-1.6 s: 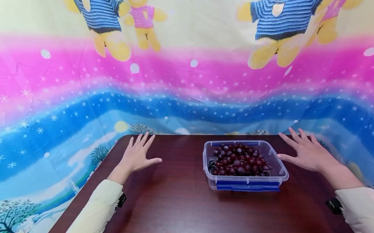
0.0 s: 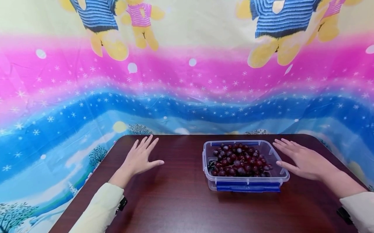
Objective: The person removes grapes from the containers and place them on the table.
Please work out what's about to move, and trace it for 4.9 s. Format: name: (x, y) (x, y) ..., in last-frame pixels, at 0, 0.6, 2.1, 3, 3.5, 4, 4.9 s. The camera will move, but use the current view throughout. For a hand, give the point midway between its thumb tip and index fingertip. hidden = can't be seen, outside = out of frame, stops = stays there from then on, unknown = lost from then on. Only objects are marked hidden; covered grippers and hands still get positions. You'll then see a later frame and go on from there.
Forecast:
left hand: (162, 150) (165, 151) (194, 158) (218, 157) (232, 160) (243, 165) (246, 167)

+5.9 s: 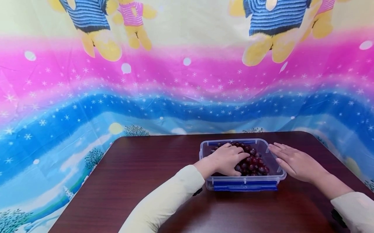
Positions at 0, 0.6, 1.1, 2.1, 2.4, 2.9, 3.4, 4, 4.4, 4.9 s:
small bunch of red grapes: (240, 164) (242, 164) (243, 164) (242, 159) (242, 158) (245, 157) (246, 155) (246, 152) (242, 146) (230, 136)
left hand: (248, 166) (248, 166) (247, 163) (244, 150) (246, 148) (250, 147) (251, 144) (252, 142) (247, 138) (233, 128)

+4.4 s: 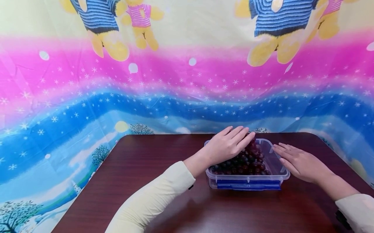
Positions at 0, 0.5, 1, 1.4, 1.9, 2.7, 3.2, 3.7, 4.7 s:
small bunch of red grapes: (245, 144) (234, 134) (214, 128) (202, 129) (194, 132) (184, 137) (181, 140) (180, 142) (182, 143)
left hand: (251, 137) (237, 127) (216, 121) (203, 122) (196, 125) (189, 130) (186, 132) (188, 135) (193, 143)

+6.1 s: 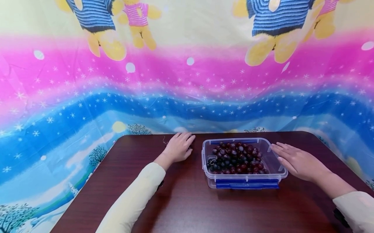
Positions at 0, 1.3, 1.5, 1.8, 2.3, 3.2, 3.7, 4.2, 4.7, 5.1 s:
left hand: (195, 142) (221, 142) (226, 143) (233, 146) (241, 151) (243, 152) stops

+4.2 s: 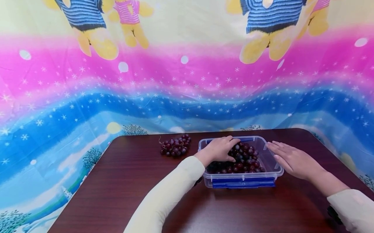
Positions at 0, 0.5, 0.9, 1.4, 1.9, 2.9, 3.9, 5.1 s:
bunch of dark red grapes: (238, 151) (238, 151) (238, 151) (238, 151) (239, 152) (238, 152) (235, 150) (230, 145)

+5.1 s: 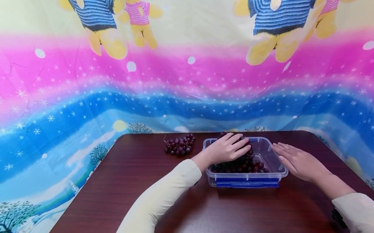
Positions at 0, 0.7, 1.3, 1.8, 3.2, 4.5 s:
bunch of dark red grapes: (236, 144) (232, 139) (227, 134) (216, 129) (177, 129) (150, 130)
left hand: (248, 147) (244, 142) (237, 135) (225, 129) (183, 125) (155, 127)

